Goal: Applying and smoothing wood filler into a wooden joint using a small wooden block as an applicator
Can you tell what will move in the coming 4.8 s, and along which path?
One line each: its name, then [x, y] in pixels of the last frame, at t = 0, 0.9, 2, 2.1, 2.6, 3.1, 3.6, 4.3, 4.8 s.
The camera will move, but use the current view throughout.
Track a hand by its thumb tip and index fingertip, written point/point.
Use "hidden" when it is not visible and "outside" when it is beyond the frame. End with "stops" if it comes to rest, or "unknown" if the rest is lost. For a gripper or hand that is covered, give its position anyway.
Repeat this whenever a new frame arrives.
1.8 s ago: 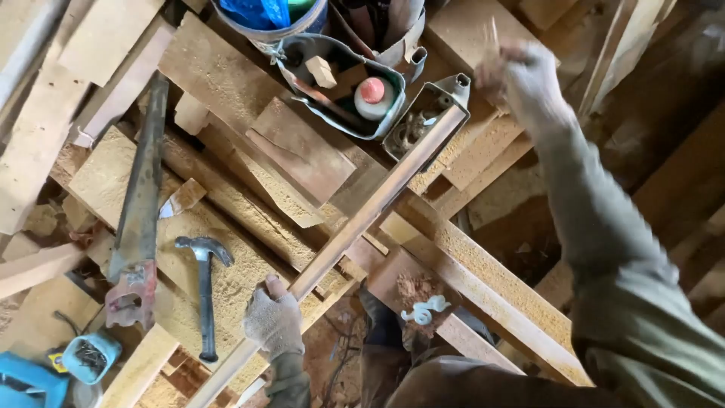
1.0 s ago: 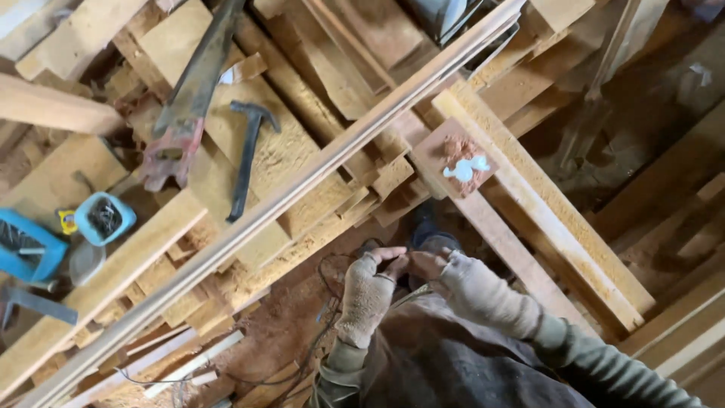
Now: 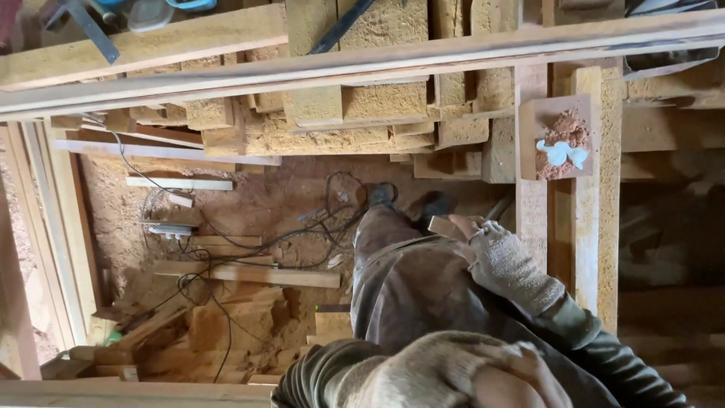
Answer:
small flat wooden applicator stick: [446, 228] [609, 202] [596, 83] [593, 83] [599, 95] [606, 140] [590, 192] [529, 177] [530, 152]
small wooden mixing board with filler: [556, 138] [556, 138] [553, 146] [551, 147] [556, 146] [532, 162] [535, 164] [530, 163] [514, 159]
right hand: [452, 248]/[447, 215] [603, 217]/[618, 198] [601, 93]/[592, 97] [599, 93]/[589, 100] [593, 81]/[595, 91] [610, 152]/[604, 145] [585, 202]/[595, 194] [541, 192]/[522, 169] [542, 164]/[522, 153]

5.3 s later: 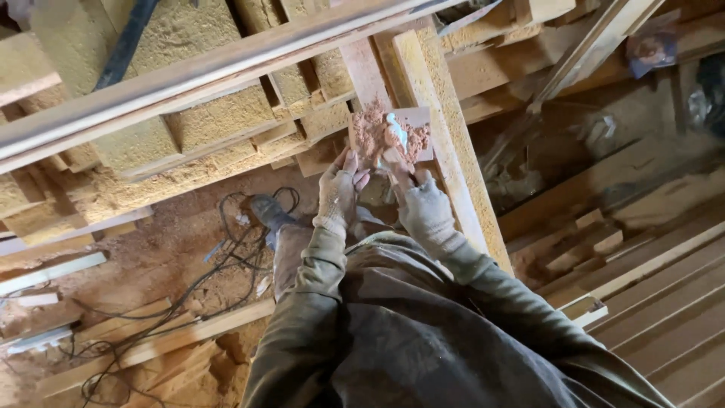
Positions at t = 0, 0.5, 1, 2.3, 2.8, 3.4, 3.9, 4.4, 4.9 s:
small flat wooden applicator stick: [393, 162] [401, 148] [399, 174] [408, 128] [401, 156] [386, 142] [396, 175] [433, 148] [404, 151]
left hand: [353, 150]/[350, 146] [355, 147]/[353, 145] [356, 149]/[352, 149] [360, 151]/[361, 148] [362, 150]/[361, 148] [362, 150]/[359, 150] [366, 155]/[359, 152] [368, 161]/[357, 151] [364, 152]/[351, 142]
right hand: [394, 192]/[393, 167] [404, 176]/[405, 165] [396, 198]/[398, 182] [411, 156]/[413, 126] [410, 189]/[399, 156] [389, 171]/[381, 148] [399, 201]/[394, 175] [431, 170]/[436, 149] [408, 182]/[405, 154]

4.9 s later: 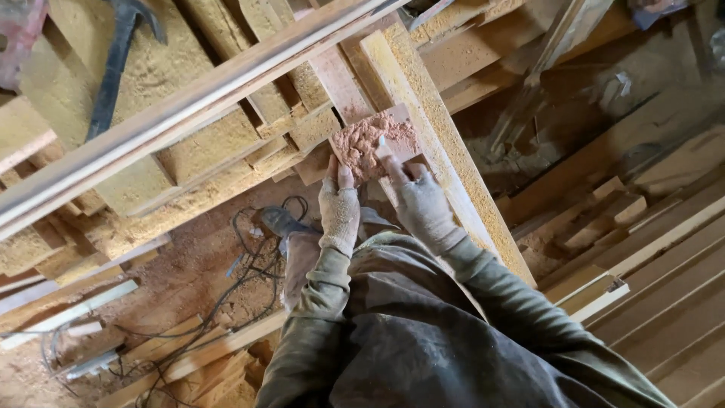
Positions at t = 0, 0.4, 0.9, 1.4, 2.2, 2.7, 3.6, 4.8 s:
small flat wooden applicator stick: [386, 155] [379, 159] [386, 151] [392, 141] [390, 158] [386, 142] [391, 163] [406, 124]
right hand: [395, 185]/[387, 159] [401, 185]/[374, 153] [411, 182]/[400, 165] [397, 169]/[397, 150] [408, 175]/[381, 152] [407, 163]/[376, 136] [401, 192]/[394, 173] [419, 141]/[414, 118]

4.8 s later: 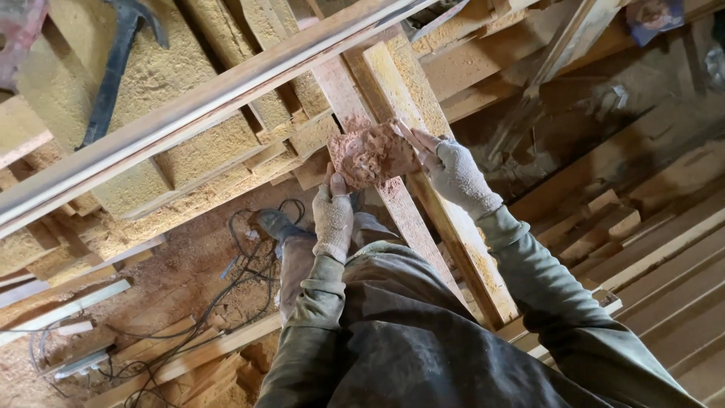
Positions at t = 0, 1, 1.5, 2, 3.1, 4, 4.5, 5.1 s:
small flat wooden applicator stick: [408, 137] [386, 162] [385, 156] [379, 153] [392, 161] [385, 155] [376, 157] [402, 168]
small wooden mixing board with filler: [373, 153] [365, 142] [365, 137] [363, 137] [364, 139] [365, 140] [365, 143] [368, 146]
left hand: [338, 175]/[331, 164] [323, 146]/[322, 139] [326, 141]/[323, 132] [328, 139]/[324, 131] [325, 137]/[330, 144] [324, 151]/[319, 142] stops
right hand: [421, 155]/[416, 131] [418, 178]/[381, 151] [410, 189]/[393, 168] [408, 172]/[363, 148] [409, 183]/[389, 162] [409, 171]/[374, 147] [400, 176]/[366, 150] [402, 195]/[395, 171]

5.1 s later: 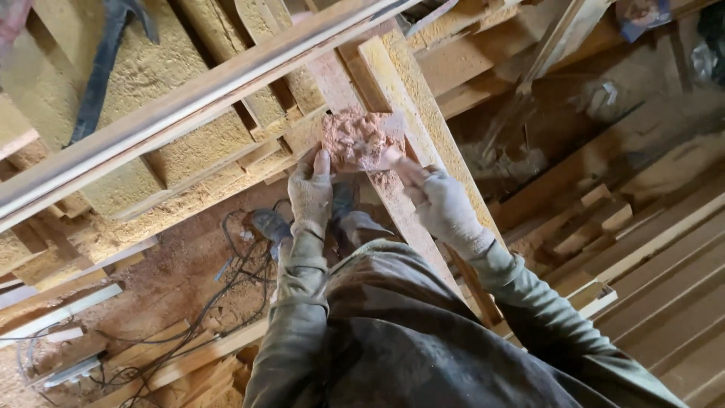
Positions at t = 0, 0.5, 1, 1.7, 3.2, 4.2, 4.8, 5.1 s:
small flat wooden applicator stick: [399, 163] [403, 153] [383, 159] [373, 159] [386, 150] [405, 134] [386, 133] [373, 104]
left hand: [322, 150]/[318, 143] [325, 153]/[321, 143] [327, 157]/[320, 148] [329, 156]/[321, 145] [328, 153]/[320, 149] [326, 157]/[322, 145] [317, 154]/[317, 140] [308, 134]/[312, 120]
right hand: [399, 191]/[391, 167] [406, 175]/[406, 162] [390, 182]/[377, 155] [404, 175]/[376, 166] [400, 174]/[385, 151] [415, 156]/[415, 136] [392, 151]/[383, 142] [388, 113]/[376, 102]

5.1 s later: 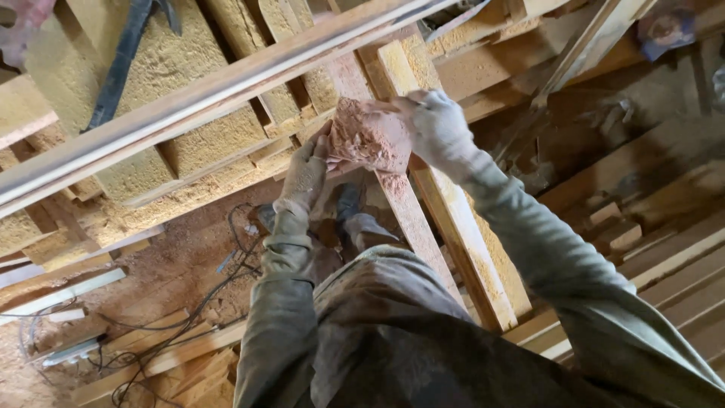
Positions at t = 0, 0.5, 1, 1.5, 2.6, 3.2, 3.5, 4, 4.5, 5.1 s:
small flat wooden applicator stick: [389, 109] [373, 95] [384, 119] [381, 155] [379, 156] [397, 160] [378, 161] [386, 172] [411, 149] [407, 157]
small wooden mixing board with filler: [370, 135] [362, 129] [366, 131] [372, 134] [373, 133] [374, 137] [373, 138] [378, 148] stops
left hand: [322, 134]/[326, 121] [315, 113]/[330, 110] [325, 116]/[334, 124] [339, 129]/[334, 120] [337, 126]/[332, 117] [338, 128]/[334, 121] [336, 129]/[332, 122] [339, 156]/[332, 145] [350, 167]/[340, 156] [353, 171]/[340, 160]
right hand: [402, 118]/[392, 107] [384, 111]/[377, 105] [386, 129]/[375, 119] [397, 167]/[387, 156] [395, 170]/[376, 159] [411, 189]/[401, 173] [404, 186]/[379, 163] [391, 215]/[392, 199] [417, 169]/[415, 152] [418, 175]/[413, 181]

